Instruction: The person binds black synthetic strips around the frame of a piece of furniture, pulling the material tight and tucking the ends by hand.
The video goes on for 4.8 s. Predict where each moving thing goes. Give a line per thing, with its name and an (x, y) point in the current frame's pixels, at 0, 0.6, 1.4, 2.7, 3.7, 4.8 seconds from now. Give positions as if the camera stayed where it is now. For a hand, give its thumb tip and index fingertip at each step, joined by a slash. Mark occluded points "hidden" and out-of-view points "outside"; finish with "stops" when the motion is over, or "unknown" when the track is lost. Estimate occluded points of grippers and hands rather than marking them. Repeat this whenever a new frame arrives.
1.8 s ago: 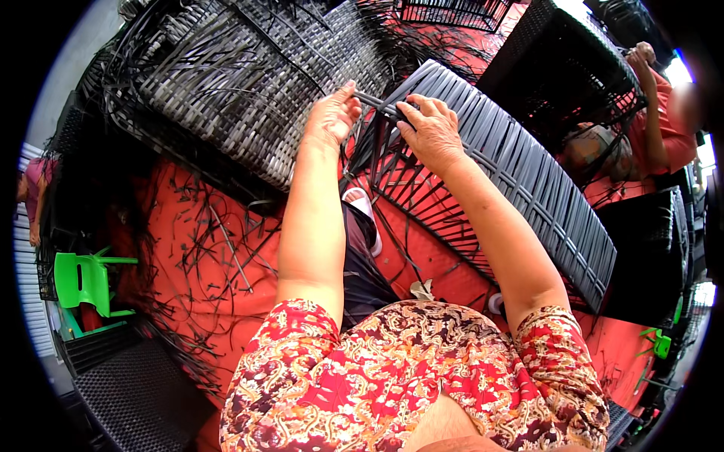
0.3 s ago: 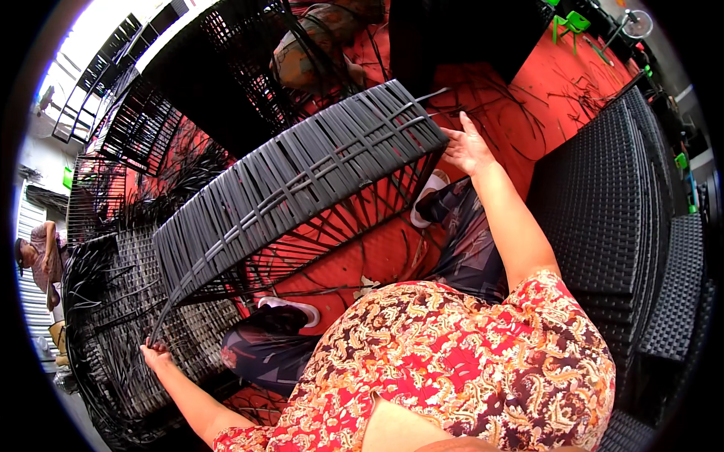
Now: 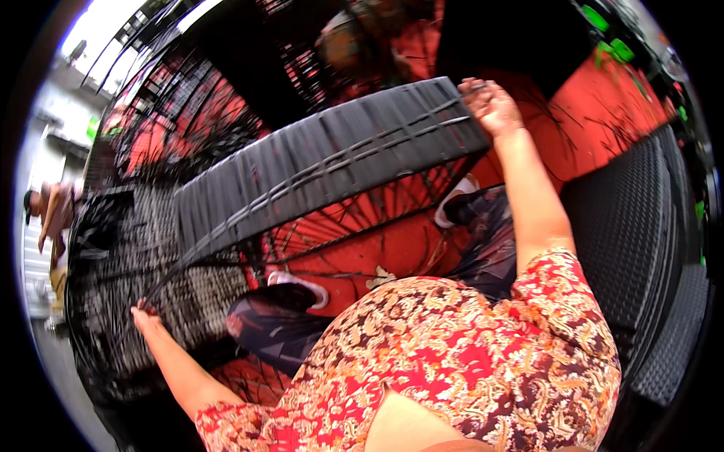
long black synthetic strip: (317, 173) (288, 198) (288, 218) (332, 215) (313, 228) (303, 228)
long black synthetic strip: (313, 166) (286, 193) (286, 213) (329, 207) (311, 222) (301, 220)
left hand: (131, 304)/(141, 294) (114, 374)/(113, 363) unknown
right hand: (492, 82)/(481, 84) (626, 115)/(626, 112) outside outside unknown

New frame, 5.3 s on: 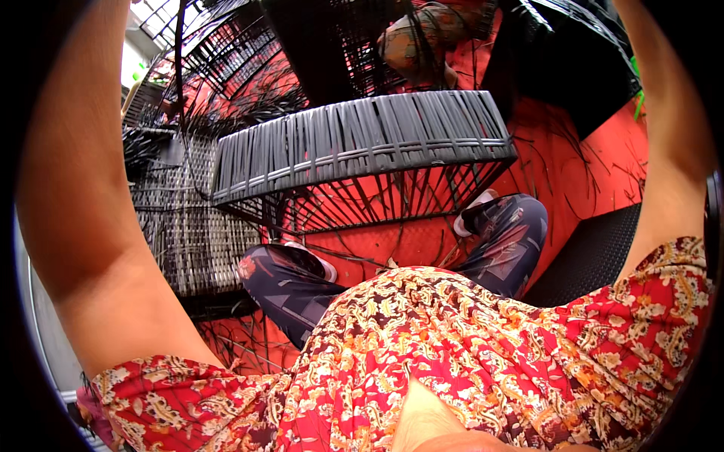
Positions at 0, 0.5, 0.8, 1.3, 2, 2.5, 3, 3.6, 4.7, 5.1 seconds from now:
long black synthetic strip: (344, 164) (341, 162) (327, 168) (348, 166) (374, 152) (363, 155) (354, 160) (360, 158) (345, 169) (361, 180)
long black synthetic strip: (346, 158) (345, 157) (332, 159) (350, 157) (378, 144) (363, 149) (354, 154) (359, 152) (342, 154) (370, 149)

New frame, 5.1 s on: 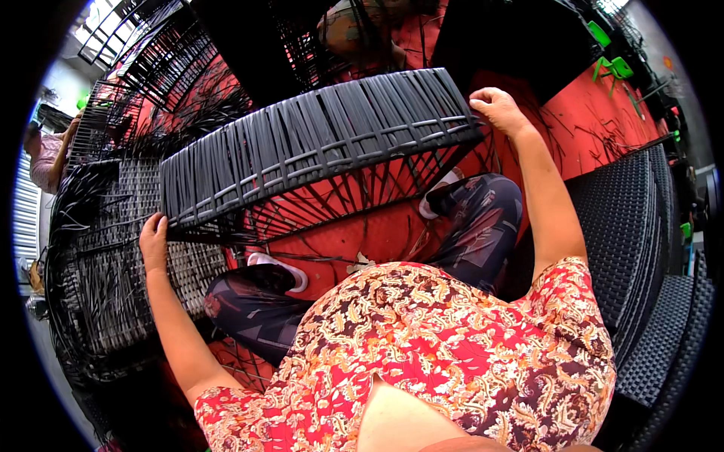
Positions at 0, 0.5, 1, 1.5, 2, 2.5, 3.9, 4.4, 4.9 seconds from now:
long black synthetic strip: (319, 149) (289, 166) (301, 160) (303, 125) (309, 119) (296, 105) (242, 119) (223, 127) (210, 128)
left hand: (164, 217)/(160, 211) (164, 229)/(166, 225) (164, 206)/(165, 208) (151, 178)/(147, 176) (225, 155)/(226, 126) (223, 136)/(226, 123) (195, 141)/(197, 134) (191, 146)/(191, 135) (170, 150)/(167, 138)
right hand: (471, 103)/(469, 102) (494, 117)/(496, 119) (492, 104)/(492, 106) (486, 68)/(484, 69) (368, 101)/(357, 78) (354, 89)/(347, 75) (260, 108)/(267, 105) (227, 127)/(231, 119) (220, 123)/(225, 114)

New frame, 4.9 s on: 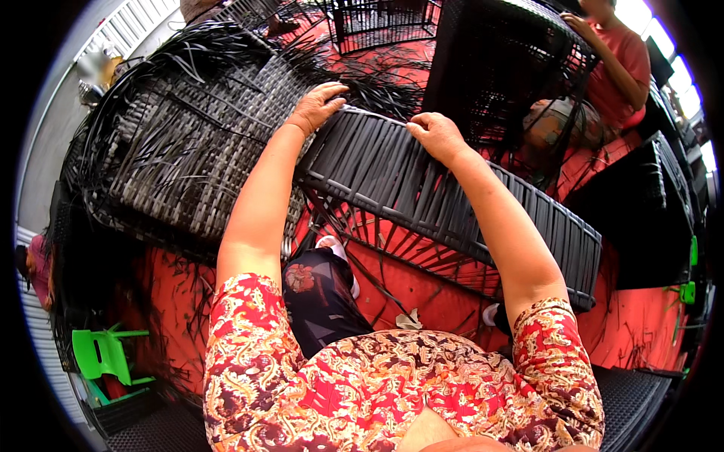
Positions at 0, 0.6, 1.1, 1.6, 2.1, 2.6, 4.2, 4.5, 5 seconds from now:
long black synthetic strip: (390, 120) (361, 110) (364, 111) (509, 171) (474, 158) (477, 160) hidden hidden hidden
bunch of black synthetic strips: hidden hidden hidden hidden hidden hidden (316, 256) (327, 278) (328, 257)
left hand: (346, 105)/(349, 93) (337, 100)/(340, 101) (342, 99)/(341, 100) (326, 87)/(329, 80) (546, 193)/(547, 180) (546, 197)/(545, 191) (341, 264)/(338, 262) (350, 286)/(348, 285) (349, 262)/(341, 260)
right hand: (408, 127)/(413, 122) (369, 115)/(372, 112) (368, 113)/(374, 112) (393, 106)/(394, 98) (579, 226)/(580, 213) (571, 213)/(568, 207) (566, 218)/(564, 194) unknown

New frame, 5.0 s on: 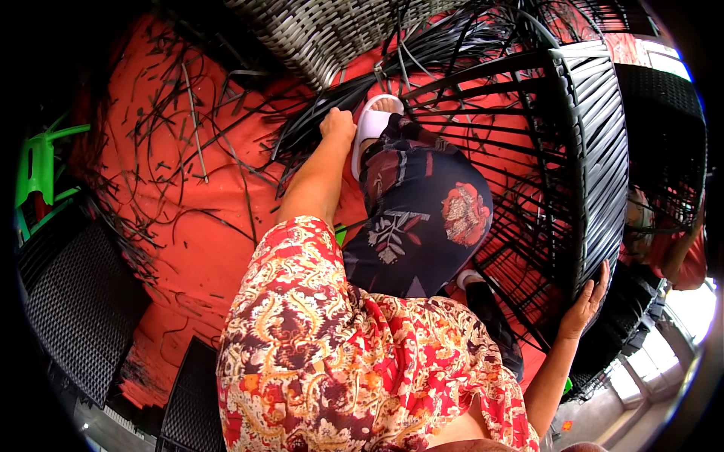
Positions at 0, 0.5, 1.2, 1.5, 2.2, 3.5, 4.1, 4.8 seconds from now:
bunch of black synthetic strips: (333, 108) (341, 102) (78, 164) (588, 170) (604, 304) (562, 266) (540, 268) (530, 264)
left hand: (353, 126)/(344, 119) (345, 107)/(345, 116) (67, 186)/(70, 187) (571, 195)/(566, 203) (530, 289)/(534, 264) (551, 254)/(535, 266) (536, 259)/(518, 275) (523, 263)/(533, 257)

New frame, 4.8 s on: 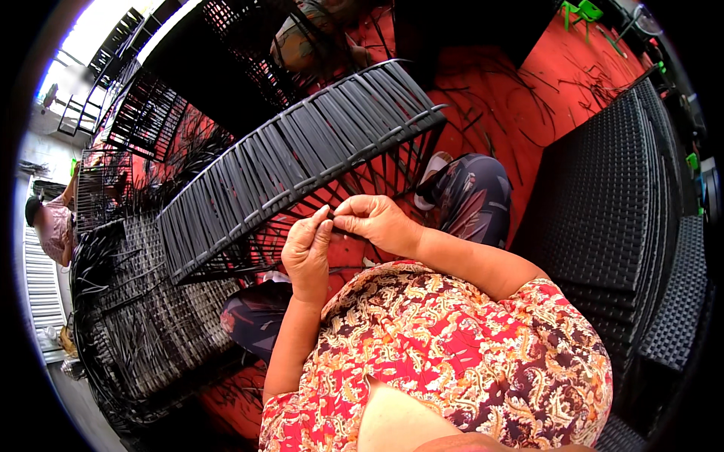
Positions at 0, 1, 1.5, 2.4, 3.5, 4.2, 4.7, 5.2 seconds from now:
bunch of black synthetic strips: (331, 215) (491, 82) (491, 95) (423, 78) (394, 100) (395, 98) (391, 107) (386, 117)
left hand: (329, 226)/(325, 211) (343, 129)/(342, 121) (373, 104)/(370, 99) (383, 109)/(376, 106) (379, 112)/(377, 113) (376, 110)/(380, 107) (373, 120)/(384, 104) (387, 116)/(383, 116)
right hand: (338, 221)/(337, 225) (601, 25)/(597, 26) (490, 59)/(481, 65) (429, 72)/(425, 86) (406, 103)/(407, 112) (406, 97)/(410, 108) (405, 112)/(411, 119) (396, 116)/(403, 120)

